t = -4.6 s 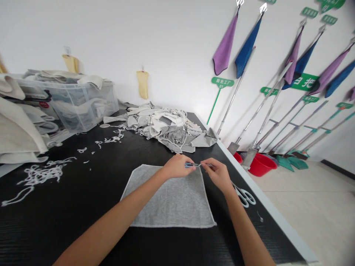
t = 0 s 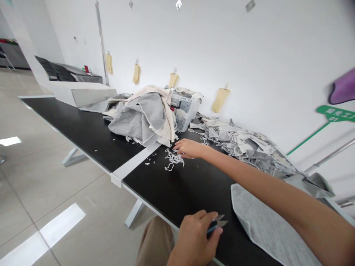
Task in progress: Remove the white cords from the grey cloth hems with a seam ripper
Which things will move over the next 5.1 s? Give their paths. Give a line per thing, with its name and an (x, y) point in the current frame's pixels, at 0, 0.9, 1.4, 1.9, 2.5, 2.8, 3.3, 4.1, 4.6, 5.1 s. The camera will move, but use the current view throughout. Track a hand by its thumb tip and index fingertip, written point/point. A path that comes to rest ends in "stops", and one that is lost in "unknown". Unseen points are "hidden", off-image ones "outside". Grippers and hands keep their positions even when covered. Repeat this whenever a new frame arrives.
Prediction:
blue thread snips: (216, 225) (216, 224) (216, 225) (215, 226) (211, 222) (227, 228) outside outside outside outside
grey cloth with white hem: (269, 228) (269, 228) (269, 228) (269, 228) (266, 229) (265, 229) (269, 230) (264, 229) (261, 228) (260, 228)
left hand: (219, 233)/(221, 217) (218, 232)/(220, 216) (218, 228)/(221, 216) (223, 232)/(217, 217) (220, 226)/(211, 212) (238, 231)/(226, 215) outside outside outside outside
right hand: (181, 156)/(180, 156) (179, 154)/(180, 155) (227, 164)/(217, 160) outside outside outside outside outside outside outside

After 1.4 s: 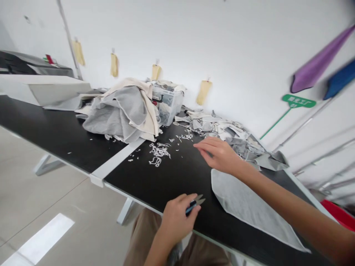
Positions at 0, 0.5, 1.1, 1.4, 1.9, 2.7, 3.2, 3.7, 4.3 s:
blue thread snips: (195, 204) (194, 206) (191, 203) (204, 205) (332, 263) (334, 263) (333, 263) (335, 265) outside
grey cloth with white hem: (250, 207) (250, 207) (240, 201) (240, 201) (243, 202) (240, 202) (238, 201) stops
short white cord piece: (308, 251) (308, 251) (314, 253) (317, 253) (330, 264) outside (332, 265) (332, 265) outside
left hand: (196, 206)/(199, 196) (201, 209)/(196, 197) (199, 204)/(192, 194) (213, 205)/(204, 195) outside/(335, 259) outside/(330, 258) outside/(325, 260) outside/(326, 262) outside/(328, 264)
right hand: (201, 150)/(192, 148) outside (320, 256)/(311, 249) (326, 259)/(318, 259) outside outside outside outside outside

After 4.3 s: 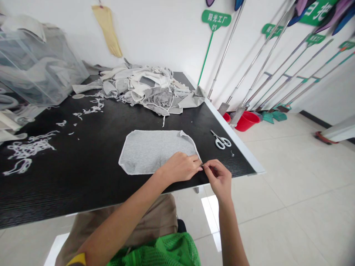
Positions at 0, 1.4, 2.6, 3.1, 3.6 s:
blue thread snips: (200, 166) (122, 213) hidden hidden hidden
short white cord piece: (202, 166) (211, 171) outside hidden hidden
left hand: (201, 169)/(199, 165) (128, 215)/(130, 199) unknown
right hand: (205, 165)/(205, 169) (218, 168)/(220, 168) (9, 144)/(10, 150) outside outside

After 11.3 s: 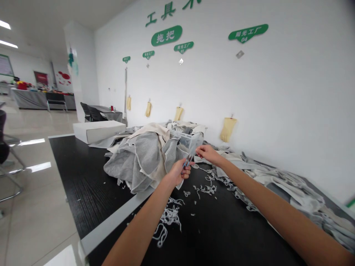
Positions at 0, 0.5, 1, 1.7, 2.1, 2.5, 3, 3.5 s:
blue thread snips: (187, 163) (187, 164) (188, 163) (183, 165) (185, 167) (188, 174) (188, 174) (190, 172)
grey cloth with white hem: (175, 154) (173, 154) (174, 153) (172, 154) (175, 197) stops
left hand: (186, 159)/(193, 164) (190, 158)/(194, 163) (189, 157)/(193, 160) (184, 160)/(188, 164) (183, 161)/(191, 167) (186, 169)/(195, 176) (188, 169)/(197, 174) (192, 166)/(194, 171)

